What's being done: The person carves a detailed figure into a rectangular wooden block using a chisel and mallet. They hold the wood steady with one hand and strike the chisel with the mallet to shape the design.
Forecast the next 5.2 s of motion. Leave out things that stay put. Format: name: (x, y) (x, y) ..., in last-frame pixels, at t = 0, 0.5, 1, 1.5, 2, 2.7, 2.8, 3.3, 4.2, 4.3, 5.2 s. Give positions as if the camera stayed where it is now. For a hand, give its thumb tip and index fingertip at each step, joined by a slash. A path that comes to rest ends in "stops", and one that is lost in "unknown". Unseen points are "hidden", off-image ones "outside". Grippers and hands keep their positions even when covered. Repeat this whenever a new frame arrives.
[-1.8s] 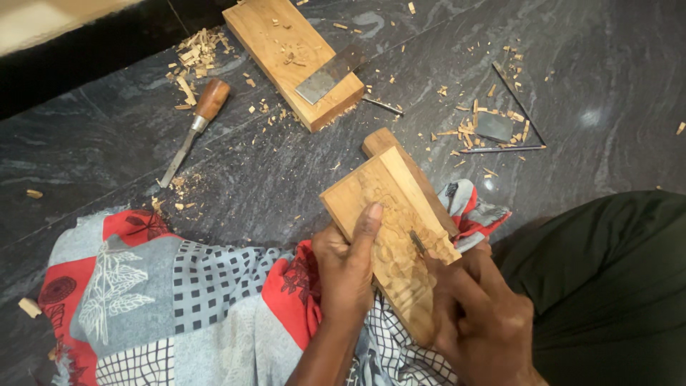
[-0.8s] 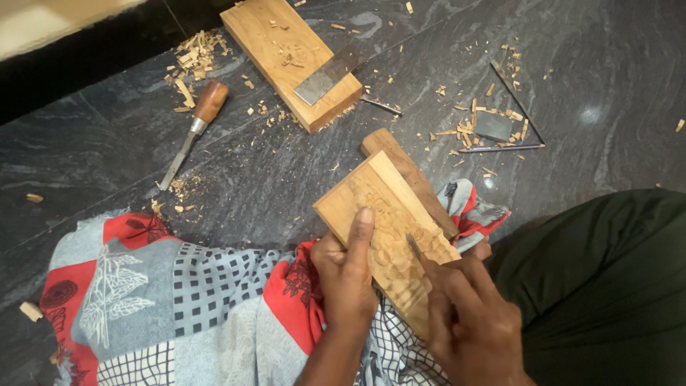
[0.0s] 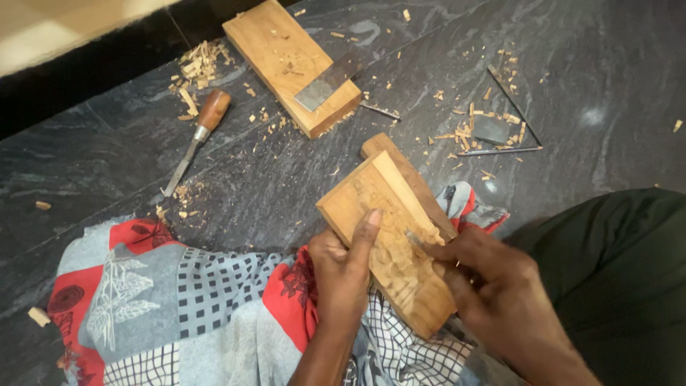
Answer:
small metal carving chisel: (418, 241) (459, 261) (418, 248) (419, 250) (431, 264) (414, 258) (413, 258) stops
left hand: (373, 217)/(383, 214) (365, 213)/(373, 209) (362, 212)/(372, 205) (369, 215)/(378, 211) (367, 213)/(371, 200) (367, 211)/(370, 199) (366, 211)/(368, 199) (366, 210)/(369, 201) (367, 211)/(369, 204) (366, 211)/(366, 202) (362, 209)/(364, 199)
right hand: (450, 274)/(432, 249) (461, 271)/(463, 248) (446, 284)/(440, 262) (443, 279)/(436, 262) (463, 307)/(451, 277) (446, 297)/(432, 269) (442, 294)/(428, 268) (436, 292)/(422, 266) stops

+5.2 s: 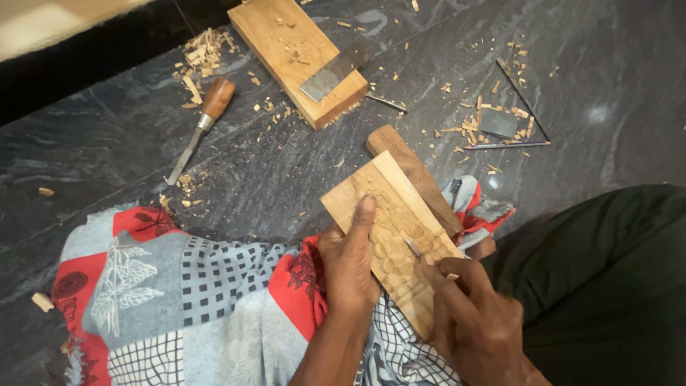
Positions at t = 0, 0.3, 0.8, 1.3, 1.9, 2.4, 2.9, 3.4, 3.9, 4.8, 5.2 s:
right hand: (438, 286)/(428, 263) (438, 289)/(427, 263) (441, 286)/(430, 260) (441, 290)/(433, 267) (439, 290)/(425, 258) (427, 288)/(416, 251) (446, 300)/(431, 270) (434, 287)/(422, 259) (433, 286)/(419, 256) (431, 286)/(416, 259) (428, 289)/(415, 264)

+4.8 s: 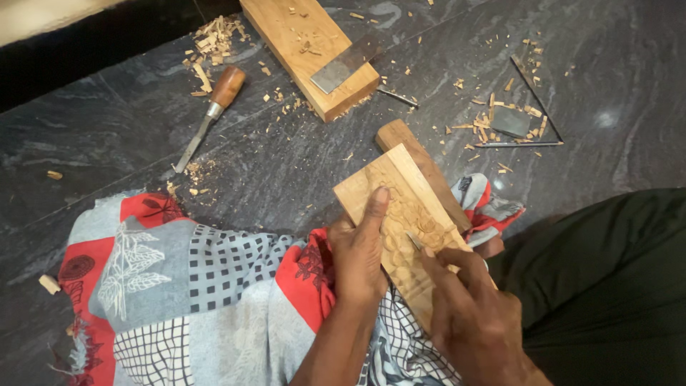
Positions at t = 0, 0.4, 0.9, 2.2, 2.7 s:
right hand: (440, 284)/(427, 256) (437, 286)/(426, 260) (438, 287)/(423, 256) (436, 292)/(423, 260) (427, 293)/(413, 255)

